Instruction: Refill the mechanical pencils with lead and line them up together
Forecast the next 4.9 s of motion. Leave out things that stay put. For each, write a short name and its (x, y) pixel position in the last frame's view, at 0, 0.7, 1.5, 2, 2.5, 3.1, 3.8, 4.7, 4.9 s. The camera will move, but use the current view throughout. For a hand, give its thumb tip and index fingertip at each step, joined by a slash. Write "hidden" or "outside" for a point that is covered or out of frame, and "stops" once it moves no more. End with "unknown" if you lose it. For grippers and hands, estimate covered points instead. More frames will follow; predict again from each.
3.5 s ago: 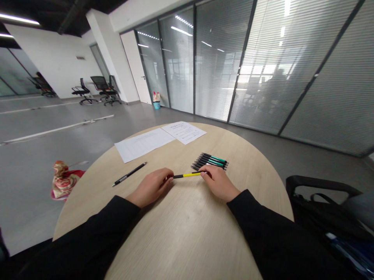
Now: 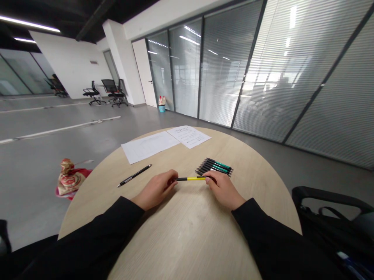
yellow mechanical pencil with black grip: (192, 179) (192, 179) (193, 180) (193, 179) (194, 178) (205, 172) (193, 184) (192, 190) (192, 189)
thin dark refill: hidden hidden hidden hidden (177, 179) (179, 174) (174, 169) (189, 187) (190, 186)
left hand: (176, 182)/(177, 181) (177, 182)/(177, 184) (177, 183)/(179, 185) (177, 182)/(177, 186) (175, 179)/(174, 183) (169, 175)/(169, 178) (165, 171)/(164, 175) (175, 184)/(174, 188) (170, 181)/(170, 183)
right hand: (207, 178)/(202, 178) (209, 177)/(204, 177) (208, 178)/(203, 176) (208, 178)/(203, 176) (208, 180)/(203, 178) (217, 173)/(213, 172) (206, 185)/(202, 185) (202, 187)/(202, 191) (203, 189)/(203, 193)

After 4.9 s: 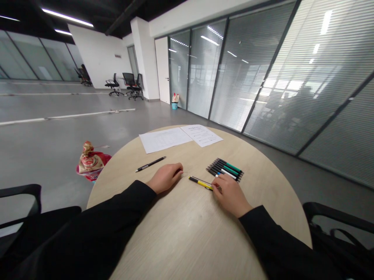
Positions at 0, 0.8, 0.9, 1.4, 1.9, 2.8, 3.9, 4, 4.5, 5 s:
thin dark refill: (202, 180) (195, 187) (195, 187) (195, 187) (195, 187) (195, 187) (195, 187) (195, 188) (193, 184) (183, 167)
left hand: (183, 172)/(182, 175) (181, 174)/(181, 175) (181, 172)/(182, 175) (179, 178)/(180, 179) (181, 181)/(182, 177) (174, 168)/(173, 172) (188, 184)/(186, 188) (188, 184)/(185, 188) (185, 182)/(184, 186) (173, 171)/(174, 175)
right hand: (214, 185)/(213, 189) (208, 191)/(207, 194) (207, 191)/(207, 194) (207, 191)/(207, 194) (208, 188)/(209, 192) (221, 176)/(216, 177) (212, 187)/(212, 190) (212, 187)/(212, 189) (213, 187)/(212, 189) (216, 184)/(215, 186)

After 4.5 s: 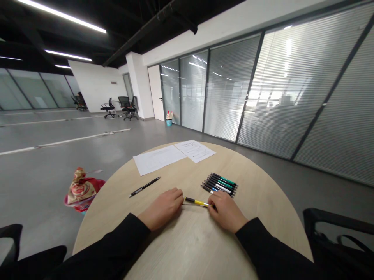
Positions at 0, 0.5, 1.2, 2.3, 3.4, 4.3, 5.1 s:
yellow mechanical pencil with black grip: (199, 203) (202, 198) (207, 192) (200, 198) (202, 194) stops
thin dark refill: (189, 205) (178, 187) (179, 187) (183, 195) hidden hidden hidden
small metal spring: (182, 198) (182, 198) (182, 198) hidden hidden hidden (183, 190)
left hand: (181, 203)/(180, 208) (168, 192)/(170, 197) (170, 191)/(170, 197) (181, 197)/(183, 192) (183, 200)/(186, 196) (179, 193)/(181, 197) (180, 192)/(182, 194)
right hand: (210, 205)/(210, 208) (213, 202)/(211, 204) (216, 196)/(215, 198) (212, 199)/(208, 201) (213, 197)/(210, 199) stops

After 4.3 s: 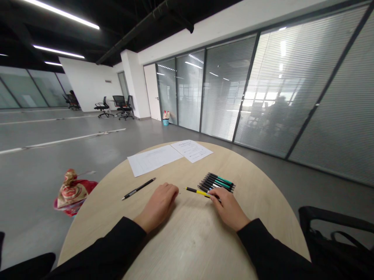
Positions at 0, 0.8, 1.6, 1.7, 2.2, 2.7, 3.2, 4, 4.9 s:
small metal pencil tip cone: (170, 200) (170, 200) (170, 200) (170, 200) (170, 200) (170, 200) (170, 200) (175, 194) (179, 197)
left hand: (175, 194)/(177, 199) (177, 193)/(178, 196) (176, 193)/(178, 196) (176, 194)/(178, 197) (180, 196)/(181, 199) (180, 195)/(180, 200) (166, 192)/(171, 192) (175, 195)/(176, 196) (180, 194)/(176, 204)

